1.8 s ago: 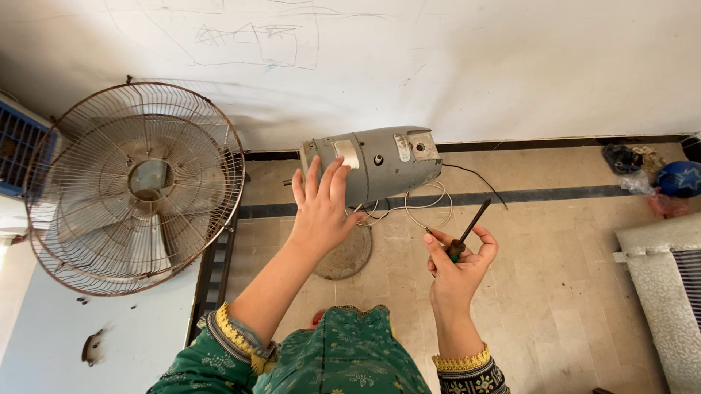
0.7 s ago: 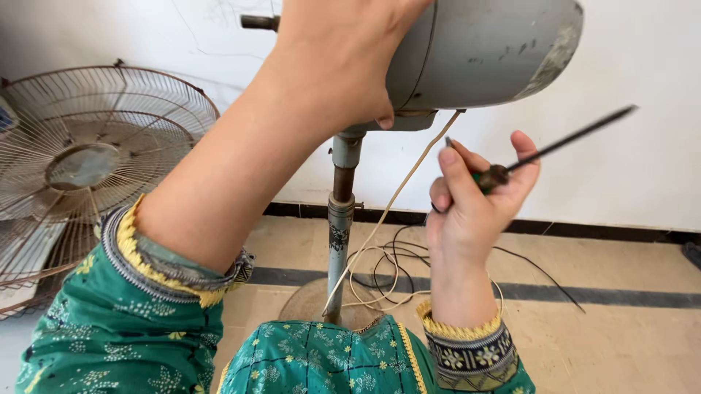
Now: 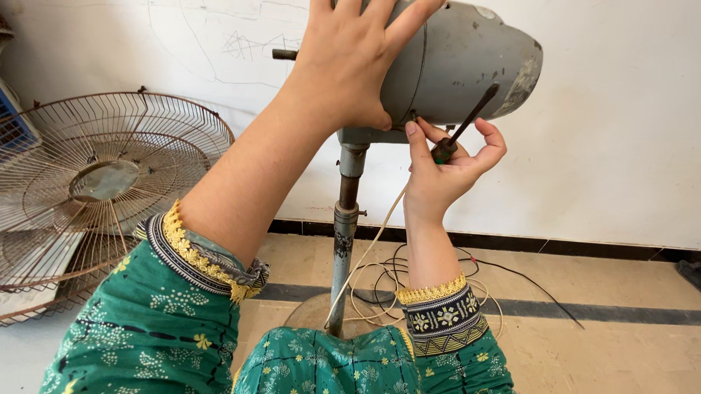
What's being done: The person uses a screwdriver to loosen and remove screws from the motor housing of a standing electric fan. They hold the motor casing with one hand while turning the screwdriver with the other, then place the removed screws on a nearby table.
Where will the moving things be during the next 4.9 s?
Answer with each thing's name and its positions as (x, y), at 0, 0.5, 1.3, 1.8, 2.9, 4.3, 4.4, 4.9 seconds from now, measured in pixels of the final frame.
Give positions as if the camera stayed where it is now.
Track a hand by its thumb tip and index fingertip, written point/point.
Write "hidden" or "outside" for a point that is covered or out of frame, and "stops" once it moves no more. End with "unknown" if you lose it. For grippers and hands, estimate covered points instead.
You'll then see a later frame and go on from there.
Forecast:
green-handled screwdriver: (450, 142) (447, 135) (437, 124) (424, 122) (462, 151) (437, 177) (437, 177) (445, 168)
small screw: (414, 115) (412, 112) hidden hidden (409, 107) (403, 105) stops
left hand: (380, 111)/outside (394, 110)/outside (365, 101)/(419, 15) (365, 98)/(416, 12) (372, 102)/(422, 4) (359, 108)/(397, 35) stops
right hand: (413, 126)/(470, 123) (410, 118)/(470, 112) (408, 108)/(467, 102) (412, 102)/(462, 93) (447, 164)/(497, 135) (434, 205)/(483, 217) (434, 204)/(482, 217) (449, 186)/(506, 180)

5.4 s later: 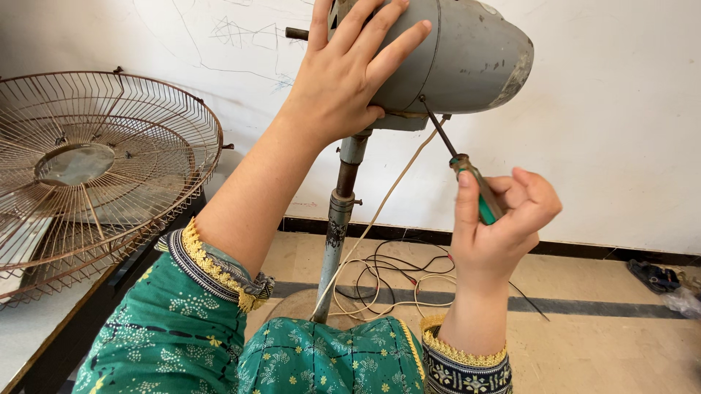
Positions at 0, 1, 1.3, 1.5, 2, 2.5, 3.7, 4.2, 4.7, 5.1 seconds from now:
green-handled screwdriver: (459, 161) (455, 163) (444, 164) (452, 160) (452, 160) (452, 161) (452, 160) (450, 162) (444, 162) (452, 161)
right hand: (464, 178)/(515, 175) (453, 182)/(503, 168) (436, 185)/(486, 181) (450, 179)/(501, 183) (449, 188)/(496, 181) (443, 180)/(509, 177) (454, 181)/(502, 176) (449, 184)/(501, 178) (441, 189)/(492, 174) (449, 185)/(512, 176)

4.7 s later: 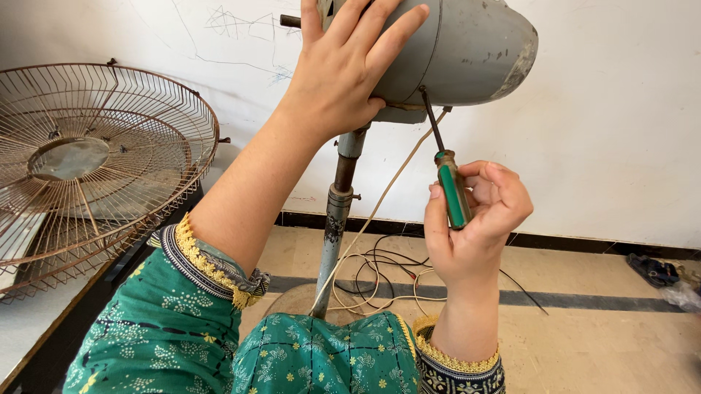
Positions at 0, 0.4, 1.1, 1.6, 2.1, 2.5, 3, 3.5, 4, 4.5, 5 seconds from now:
green-handled screwdriver: (444, 156) (452, 155) (447, 156) (448, 157) (485, 145) (455, 161) (451, 157) (455, 159) (454, 154) (452, 156) (463, 155)
right hand: (440, 184)/(493, 169) (448, 180)/(513, 171) (446, 188)/(495, 180) (444, 180)/(504, 173) (484, 167)/(536, 176) (456, 182)/(512, 190) (447, 178)/(506, 184) (459, 173)/(506, 169) (460, 174)/(497, 179) (453, 173)/(496, 177) (475, 172)/(513, 183)

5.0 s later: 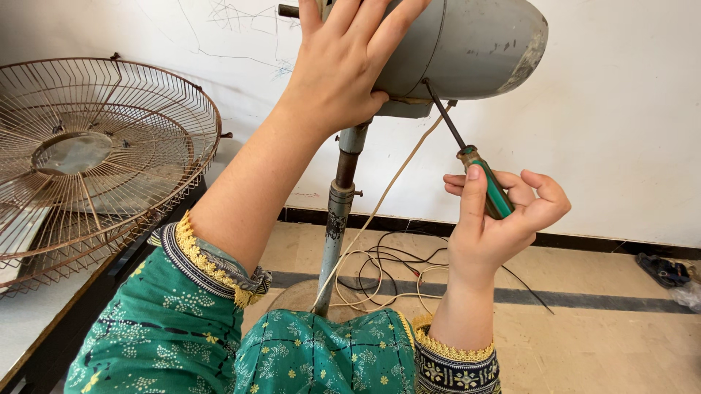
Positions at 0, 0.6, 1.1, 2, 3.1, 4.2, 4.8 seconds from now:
right hand: (479, 169)/(518, 180) (485, 177)/(526, 193) (470, 174)/(508, 190) (453, 179)/(505, 177) (457, 171)/(504, 181) (460, 173)/(507, 189) (470, 166)/(516, 174)

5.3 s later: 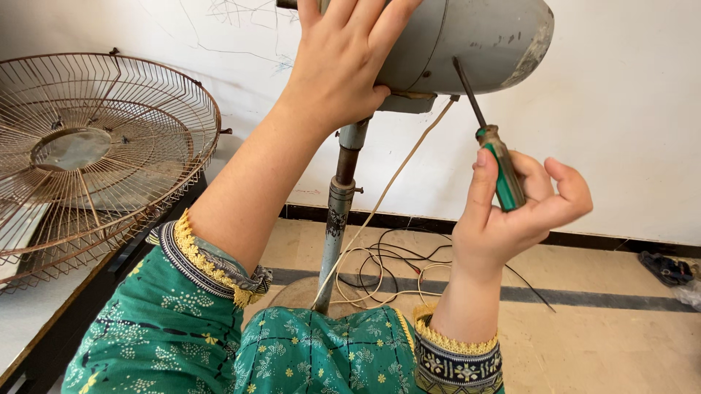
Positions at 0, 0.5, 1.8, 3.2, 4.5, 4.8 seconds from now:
green-handled screwdriver: (486, 132) (465, 146) stops
left hand: (374, 80)/outside (374, 80)/outside (369, 71)/outside (365, 66)/outside (365, 60)/outside (368, 68)/outside
right hand: (491, 156)/(539, 172) (472, 169)/(517, 186) (458, 167)/(509, 167) (459, 160)/(480, 175) (457, 161)/(470, 190) (446, 164)/(487, 186)

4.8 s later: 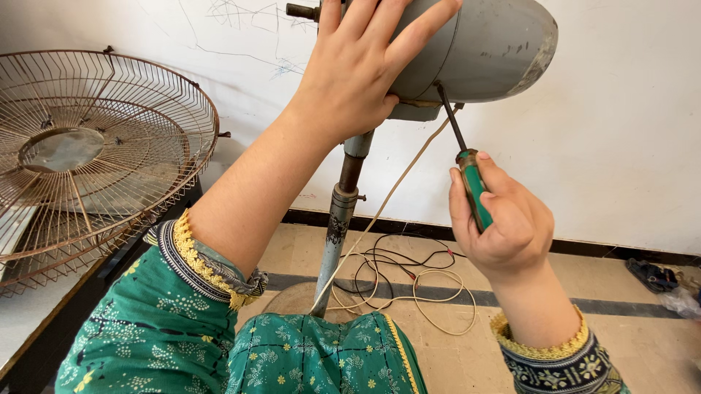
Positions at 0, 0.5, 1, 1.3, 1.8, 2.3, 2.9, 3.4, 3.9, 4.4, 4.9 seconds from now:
green-handled screwdriver: (467, 156) (455, 147) (539, 153) (616, 97) (581, 31) (599, 43) (580, 45) (491, 67) (424, 17) (428, 26) (155, 208)
grey fan motor housing: (442, 45) (438, 47) (438, 52) (453, 53) (451, 52) (444, 67) (399, 57) (359, 31) (339, 41) (347, 47) (261, 70)
left hand: (373, 73)/(442, 4) (375, 73)/(436, 4) (377, 92)/(430, 15) (376, 97)/(428, 10) (371, 101)/(413, 3) (353, 106)/outside (413, 180)/(462, 76) (305, 122)/outside (256, 98)/outside (258, 117)/(192, 43) outside
right hand: (450, 171)/(492, 195) (448, 160)/(504, 169) (531, 176)/(589, 172) (610, 139)/(662, 134) (595, 54)/(627, 51) (609, 88)/(641, 80) (606, 102)/(583, 80) (505, 86)/(521, 91) (422, 51)/(462, 25) (422, 48)/(471, 29) (174, 226)/(196, 210)

